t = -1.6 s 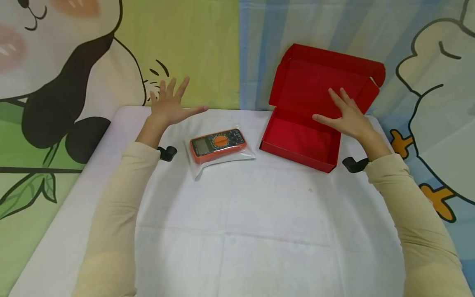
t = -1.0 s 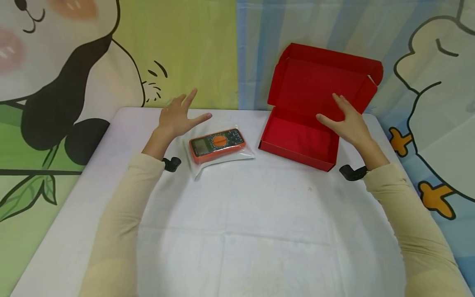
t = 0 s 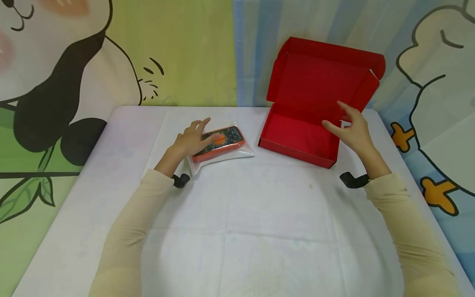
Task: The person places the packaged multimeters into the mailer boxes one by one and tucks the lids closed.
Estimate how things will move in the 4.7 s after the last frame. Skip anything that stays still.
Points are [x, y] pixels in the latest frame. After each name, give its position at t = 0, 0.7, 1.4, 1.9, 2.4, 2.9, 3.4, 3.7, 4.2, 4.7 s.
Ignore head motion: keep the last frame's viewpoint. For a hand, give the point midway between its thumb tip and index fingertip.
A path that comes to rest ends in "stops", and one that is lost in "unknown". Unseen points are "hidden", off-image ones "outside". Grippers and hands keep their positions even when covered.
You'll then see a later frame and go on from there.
orange multimeter in plastic bag: [217, 142] [217, 142] [217, 142] [218, 141] [218, 141] [219, 130] [225, 123] [234, 122] [251, 127] [261, 128]
left hand: [211, 126] [218, 139] [220, 143] [219, 143] [219, 141] [220, 129] [226, 121] [235, 121] [254, 126] [264, 128]
right hand: [331, 110] [327, 131] [328, 141] [330, 143] stops

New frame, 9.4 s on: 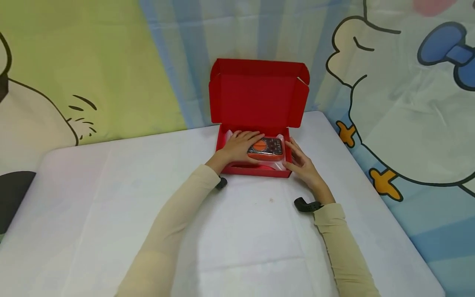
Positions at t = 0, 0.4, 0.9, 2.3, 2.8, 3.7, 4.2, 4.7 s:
left hand: [260, 150] [262, 148] [255, 137] [218, 98] [220, 102] [217, 98] [218, 99] [218, 102]
right hand: [282, 151] [283, 151] [286, 148] [301, 97] [293, 100] [294, 101] [296, 104] [293, 111]

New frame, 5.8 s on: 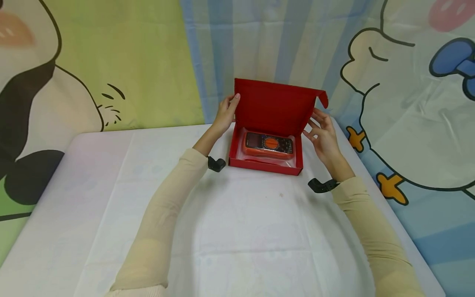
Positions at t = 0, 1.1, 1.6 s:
right hand: [310, 118] [322, 106] [316, 107]

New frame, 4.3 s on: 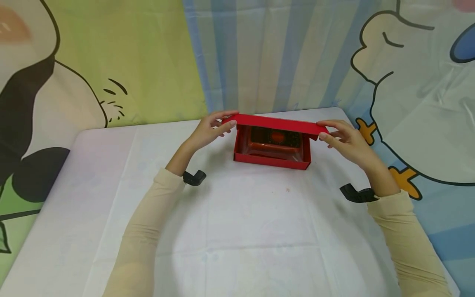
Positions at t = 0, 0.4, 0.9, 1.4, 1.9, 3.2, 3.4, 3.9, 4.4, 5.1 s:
left hand: [234, 117] [234, 122] [233, 130] [232, 136] [233, 141] [232, 152] [233, 153] [234, 157] stops
right hand: [318, 130] [317, 135] [315, 142] [314, 148] [315, 149] [312, 158] [311, 160] [309, 163] [309, 165] [307, 170]

